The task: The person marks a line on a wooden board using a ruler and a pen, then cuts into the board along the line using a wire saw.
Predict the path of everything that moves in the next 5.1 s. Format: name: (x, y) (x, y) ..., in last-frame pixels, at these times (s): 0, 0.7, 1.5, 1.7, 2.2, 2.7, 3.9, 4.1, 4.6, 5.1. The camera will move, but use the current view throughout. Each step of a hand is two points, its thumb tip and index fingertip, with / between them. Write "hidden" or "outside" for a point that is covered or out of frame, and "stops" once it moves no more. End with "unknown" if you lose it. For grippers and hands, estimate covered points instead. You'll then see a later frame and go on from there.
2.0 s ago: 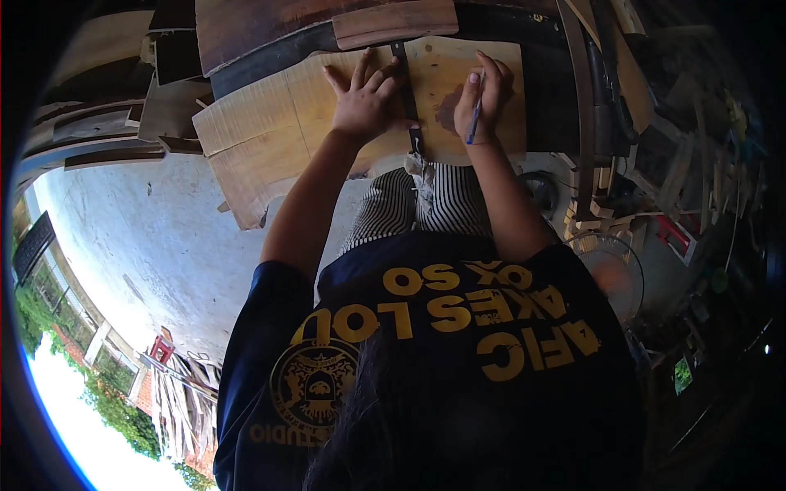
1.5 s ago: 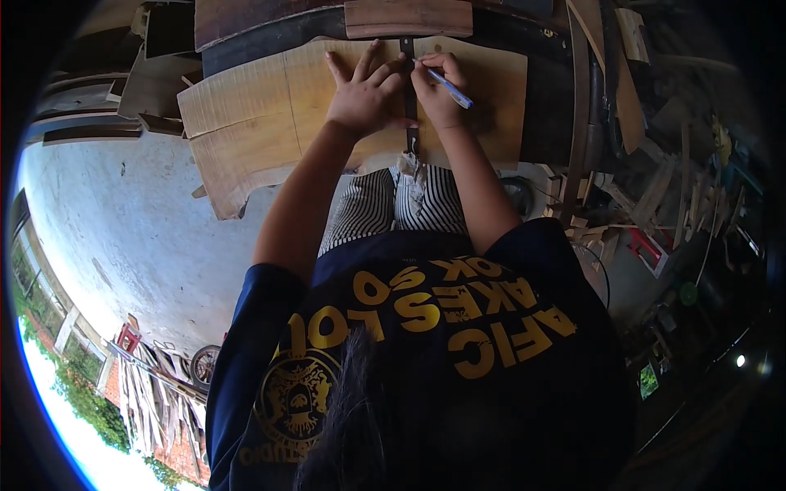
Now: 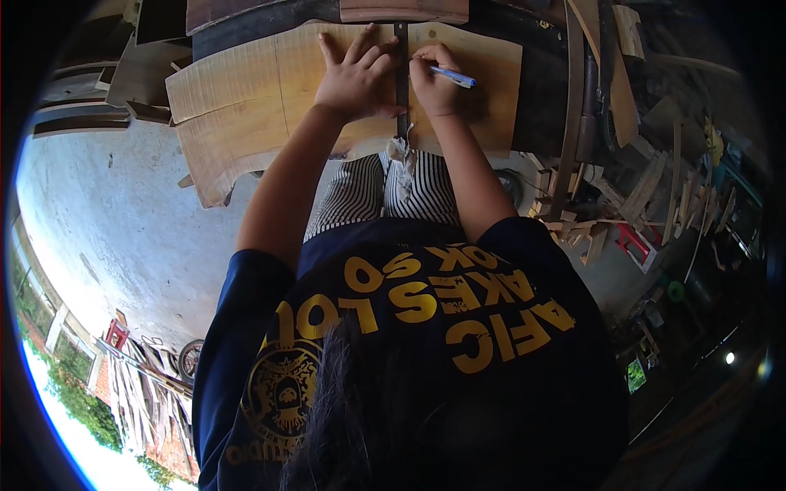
metal ruler with cloth tie: (402, 80) (490, 86) hidden hidden hidden hidden hidden hidden hidden hidden
blue ballpoint pen: (448, 74) (485, 169) (454, 91) (453, 89) (453, 90) (454, 90) (455, 61) stops
left hand: (396, 108)/(396, 59) (373, 69)/(367, 41) (377, 146)/(408, 101) (462, 370)/(523, 396) (494, 376)/(524, 457) (302, 54)/(289, 38) stops
right hand: (415, 59)/(417, 60) (480, 141)/(477, 130) (468, 65)/(469, 52) (464, 67)/(466, 51) (464, 68)/(466, 50) (464, 67)/(468, 49) (417, 54)/(423, 50) stops

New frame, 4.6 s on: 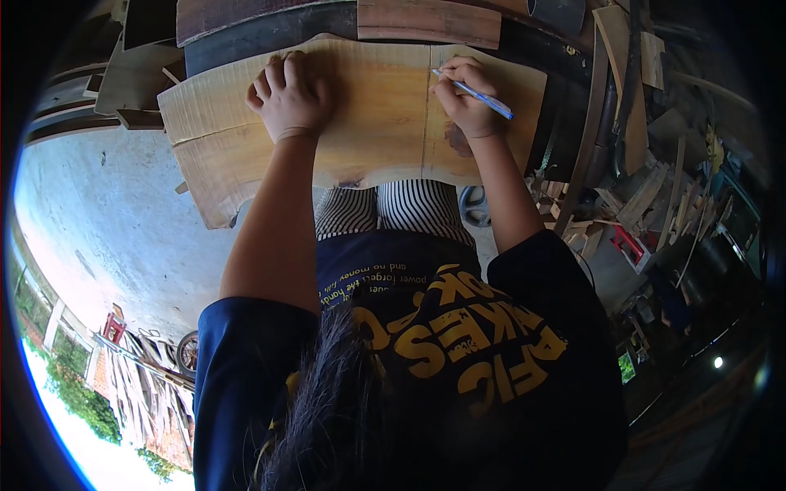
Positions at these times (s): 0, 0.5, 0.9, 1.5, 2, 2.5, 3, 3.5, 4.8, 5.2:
blue ballpoint pen: (475, 93) (478, 97) (479, 99) (478, 95) (478, 96) (476, 108) (477, 105) (478, 107) stops
right hand: (440, 81)/(448, 79) (440, 87)/(446, 84) (444, 85)/(449, 89) (447, 75)/(454, 80) (442, 83)/(451, 86) (442, 91)/(448, 96) (443, 89)/(450, 91) (442, 92)/(448, 97) stops

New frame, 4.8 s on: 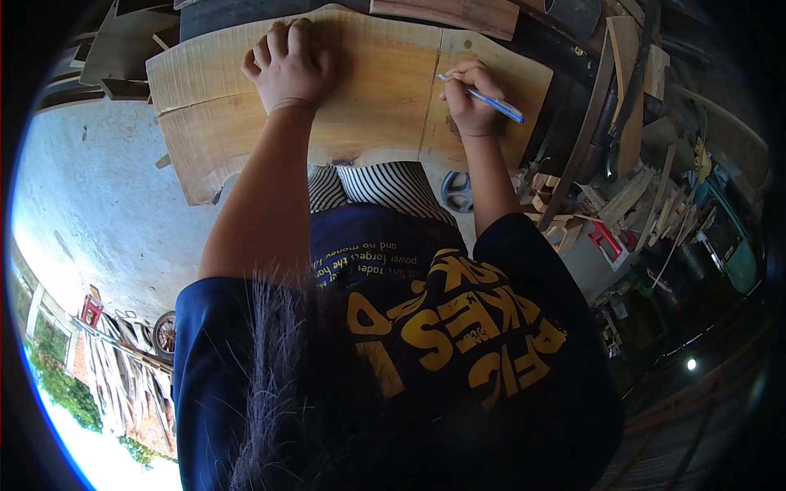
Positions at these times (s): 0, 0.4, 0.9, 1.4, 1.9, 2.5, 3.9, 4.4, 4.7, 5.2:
blue ballpoint pen: (484, 98) (485, 99) (478, 106) (481, 107) (482, 103) (483, 104) (481, 114) stops
right hand: (451, 78)/(456, 83) (450, 79)/(454, 86) (450, 82)/(453, 90) (450, 88)/(453, 91) (453, 79)/(455, 87) (451, 86)/(454, 92) (453, 93)/(456, 99) stops

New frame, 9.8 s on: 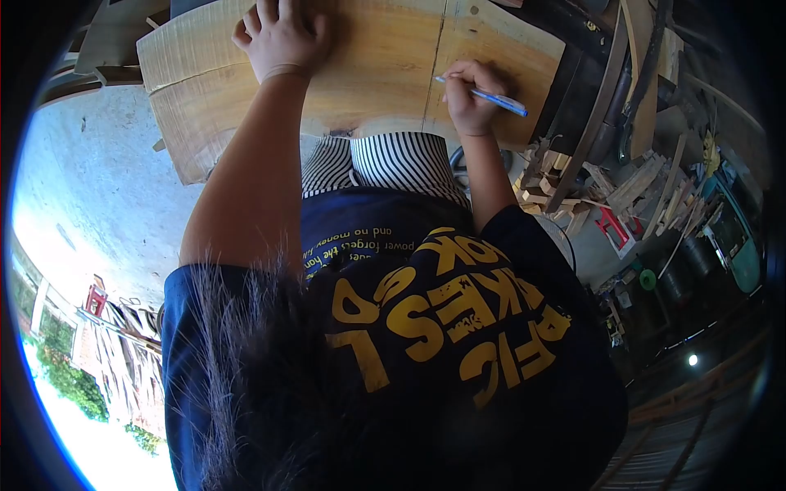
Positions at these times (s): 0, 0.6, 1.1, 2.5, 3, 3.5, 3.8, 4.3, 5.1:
blue ballpoint pen: (485, 96) (485, 93) (544, 113) (533, 99) (534, 97) (536, 99) (540, 98) (549, 106) (554, 119)
right hand: (457, 71)/(455, 74) (459, 68)/(457, 69) (556, 87)/(561, 74) (544, 92)/(560, 75) (543, 92)/(558, 75) (549, 93)/(555, 76) (553, 95)/(558, 76) (563, 87)/(573, 75) (570, 97)/(572, 86)

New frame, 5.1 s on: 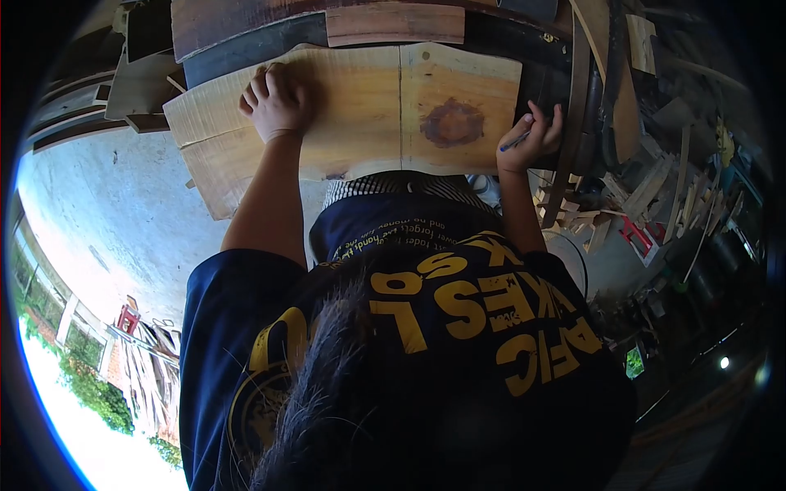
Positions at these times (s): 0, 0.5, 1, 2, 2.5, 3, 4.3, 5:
light wooden board with dark knot: (341, 113) (341, 113) (341, 113) (341, 113) (341, 113) (336, 107) (341, 112) (373, 110)
metal ruler with cloth tie: hidden hidden hidden (541, 117) (530, 139) (513, 139) (531, 127) (558, 143)
blue ballpoint pen: (515, 141) (553, 133) (556, 141) (534, 143) (534, 143) (534, 143) hidden hidden
left hand: (295, 83)/(278, 67) (295, 84)/(277, 67) (295, 83)/(275, 66) (298, 81)/(278, 60) (300, 79)/(286, 46) (298, 52)/(282, 45) (315, 31)/(271, 48) (350, 24)/(273, 53)
right hand: (533, 115)/(532, 104) (550, 147)/(542, 146) (554, 153)/(548, 154) (509, 167)/(520, 162) (496, 177)/(506, 183) (478, 174)/(489, 176) (486, 163)/(494, 164) (509, 178)/(520, 168)

